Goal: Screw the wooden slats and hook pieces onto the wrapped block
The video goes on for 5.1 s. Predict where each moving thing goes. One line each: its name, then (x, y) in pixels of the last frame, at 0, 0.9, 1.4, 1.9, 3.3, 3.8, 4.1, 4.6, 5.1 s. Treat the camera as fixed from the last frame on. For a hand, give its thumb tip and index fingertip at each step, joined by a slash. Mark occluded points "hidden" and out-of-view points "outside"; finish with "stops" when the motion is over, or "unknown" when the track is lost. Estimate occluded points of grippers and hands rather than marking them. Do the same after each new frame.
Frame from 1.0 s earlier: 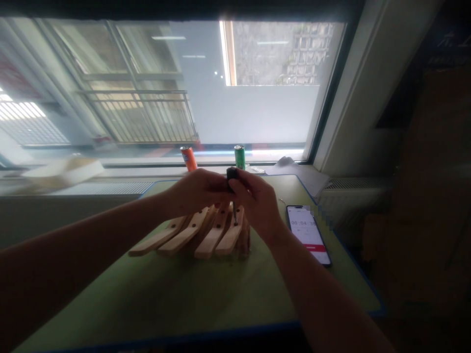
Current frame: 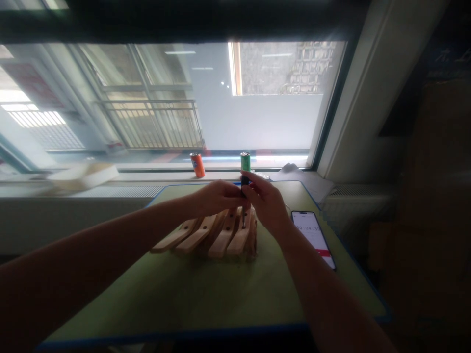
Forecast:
left hand: (247, 204)/(248, 203) (247, 206)/(246, 203) (245, 204)/(246, 199) (247, 204)/(249, 203) (234, 252)/(239, 246) (238, 253)/(240, 245) stops
right hand: (246, 189)/(241, 173) (245, 191)/(241, 174) (242, 192)/(238, 177) (246, 190)/(238, 173) (235, 186)/(237, 178) (235, 186)/(237, 177) (237, 186)/(233, 176) (243, 188)/(237, 177) (242, 189)/(237, 171)

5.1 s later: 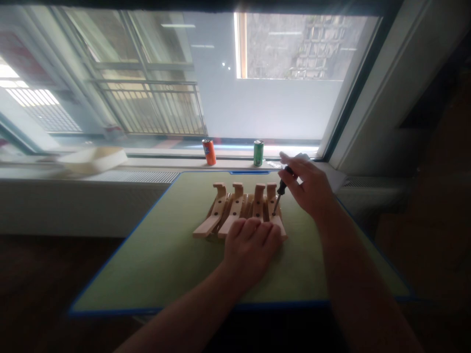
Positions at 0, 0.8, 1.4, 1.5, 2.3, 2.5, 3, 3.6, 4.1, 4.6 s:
right hand: (283, 175)/(277, 156) (274, 179)/(270, 162) (274, 177)/(271, 161) (274, 178)/(269, 159) (283, 174)/(277, 156) (280, 175)/(279, 165) (270, 180)/(271, 167) (274, 177)/(266, 162) (278, 177)/(271, 165) (278, 178)/(280, 172)

